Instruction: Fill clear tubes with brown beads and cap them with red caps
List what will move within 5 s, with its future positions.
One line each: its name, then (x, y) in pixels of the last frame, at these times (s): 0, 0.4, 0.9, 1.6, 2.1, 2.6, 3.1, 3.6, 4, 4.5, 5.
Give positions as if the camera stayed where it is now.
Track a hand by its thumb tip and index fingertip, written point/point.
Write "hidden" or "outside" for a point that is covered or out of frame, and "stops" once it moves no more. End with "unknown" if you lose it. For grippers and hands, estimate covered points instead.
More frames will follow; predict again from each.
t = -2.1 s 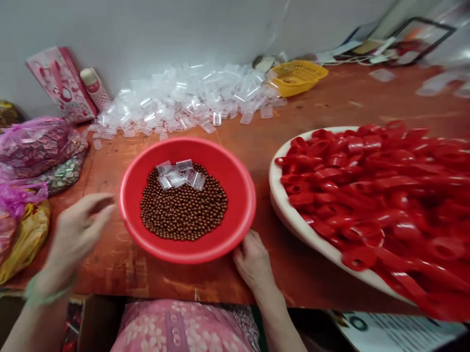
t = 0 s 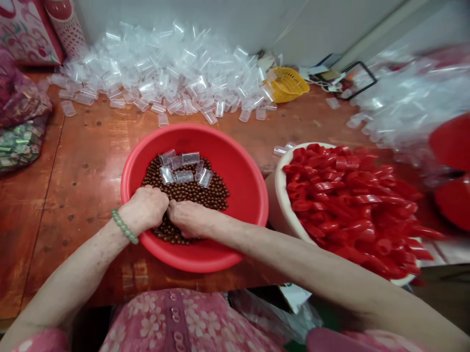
clear plastic tube: hidden (172, 196) (181, 195) (211, 211) (209, 218) (199, 222) (196, 220) (194, 217) (193, 215) (193, 218) (189, 214)
red cap: hidden hidden hidden hidden (293, 238) (221, 204) (214, 213) (221, 213) (214, 209) (210, 213) (208, 203)
left hand: (155, 208)/(159, 207) (168, 199)/(181, 192) (203, 207)/(198, 189) (231, 226)/(224, 214) (222, 229)/(225, 215) (218, 233)/(212, 223) (213, 230)/(208, 225) (208, 226)/(206, 219) (205, 225)/(204, 218) (204, 227)/(206, 224) (204, 223)/(204, 216)
right hand: (180, 223)/(172, 216) (181, 210)/(173, 203) (232, 220)/(221, 200) (241, 228)/(233, 222) (278, 243)/(282, 226) (223, 208)/(214, 192) (220, 216)/(204, 205) (224, 214)/(209, 203) (217, 211)/(204, 202) (215, 215)/(200, 208) (209, 206)/(198, 193)

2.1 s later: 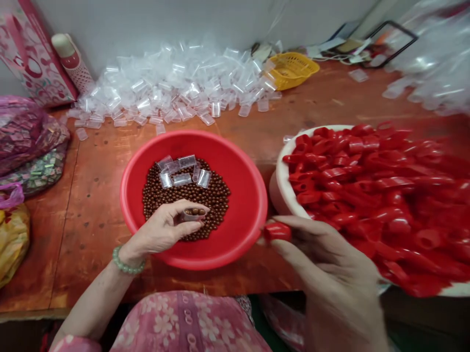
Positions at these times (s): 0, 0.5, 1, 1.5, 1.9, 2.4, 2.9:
clear plastic tube: (192, 216) (181, 220) (181, 219) (179, 216) (179, 215) (180, 218) (175, 214)
red cap: (277, 232) (198, 203) (194, 211) (200, 211) (193, 207) (191, 212) (186, 203)
left hand: (203, 226)/(209, 213) (195, 228)/(195, 221) (194, 227)/(193, 224) (191, 224)/(191, 218) (189, 223)/(190, 217) (189, 225)/(192, 223) (187, 221)/(188, 215)
right hand: (262, 238)/(266, 220) (201, 206)/(190, 192) (200, 214)/(185, 205) (203, 212)/(190, 203) (195, 209)/(184, 202) (194, 213)/(183, 208) (187, 205)/(177, 194)

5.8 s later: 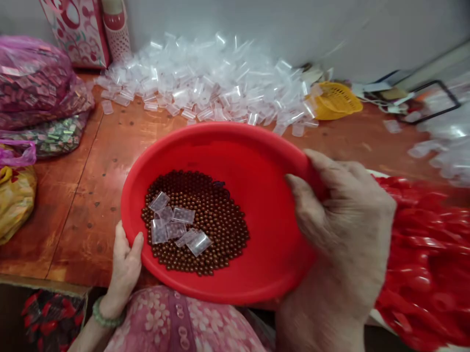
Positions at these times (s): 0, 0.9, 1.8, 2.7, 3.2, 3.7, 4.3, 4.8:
red plastic basin: (222, 211) (204, 198) stops
clear plastic tube: hidden hidden hidden hidden (180, 179) (191, 191) (190, 189) (185, 181)
clear plastic tube: hidden hidden hidden hidden (189, 190) (224, 180) (218, 199) hidden
left hand: (144, 229)/(136, 214) (179, 223)/(186, 192) (181, 202)/(191, 201) (184, 171)/(188, 168) (182, 189)/(200, 176) (199, 200)/(208, 192) (198, 197)/(200, 187) (198, 190)/(196, 176)
right hand: (287, 168)/(293, 142) (195, 223)/(187, 215) (215, 193)/(214, 189) (192, 204)/(188, 209) (191, 215)/(181, 197) (210, 202)/(198, 177) (220, 207)/(213, 204) (208, 183)/(214, 179)

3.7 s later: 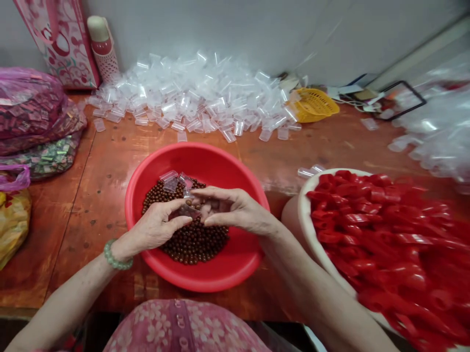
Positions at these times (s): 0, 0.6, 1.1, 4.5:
clear plastic tube: (184, 209) (181, 209) (176, 201) (186, 211)
clear plastic tube: (208, 206) (211, 214) hidden (223, 233)
left hand: (191, 218)/(199, 209) (189, 217)/(190, 206) (188, 210)/(187, 195) (197, 220)/(191, 208)
right hand: (202, 220)/(189, 194) (215, 220)/(208, 217) (201, 195)/(207, 191) (258, 219)/(246, 209)

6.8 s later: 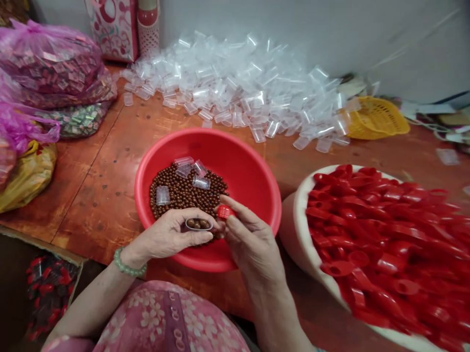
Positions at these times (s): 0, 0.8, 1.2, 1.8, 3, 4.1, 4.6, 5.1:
clear plastic tube: (198, 225) (186, 220) (181, 224) (179, 220) (185, 218) (183, 234) hidden hidden
red cap: (224, 211) (221, 204) (201, 207) (196, 206) (201, 208) hidden hidden hidden
red cap: hidden hidden hidden hidden hidden hidden (247, 262) (270, 277)
left hand: (216, 233)/(218, 229) (201, 235)/(198, 226) (199, 240)/(194, 236) (196, 235)/(188, 233) (201, 231)/(193, 231) (193, 200)/(189, 240) unknown
right hand: (224, 216)/(222, 198) (215, 212)/(227, 200) (191, 214)/(200, 203) (191, 212)/(192, 210) (194, 211)/(197, 208) (171, 231)/(178, 206) (244, 277)/(242, 269) (254, 274)/(259, 273)

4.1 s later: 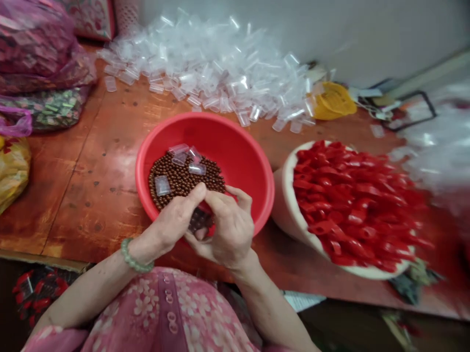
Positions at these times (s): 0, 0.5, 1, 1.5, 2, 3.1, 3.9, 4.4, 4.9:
clear plastic tube: (162, 185) (162, 185) (162, 185) hidden hidden hidden hidden (179, 201) (199, 192)
red cap: hidden (251, 237) (272, 246) (234, 212) (240, 209) (237, 207) (237, 205) (237, 206) (233, 206)
right hand: (184, 220)/(195, 191) (251, 250)/(248, 244) (259, 246)/(262, 245) (229, 216)/(229, 204) (234, 213)/(235, 200) (230, 210)/(232, 196) (231, 207)/(231, 196) (229, 209)/(231, 196) (227, 212)/(228, 198)

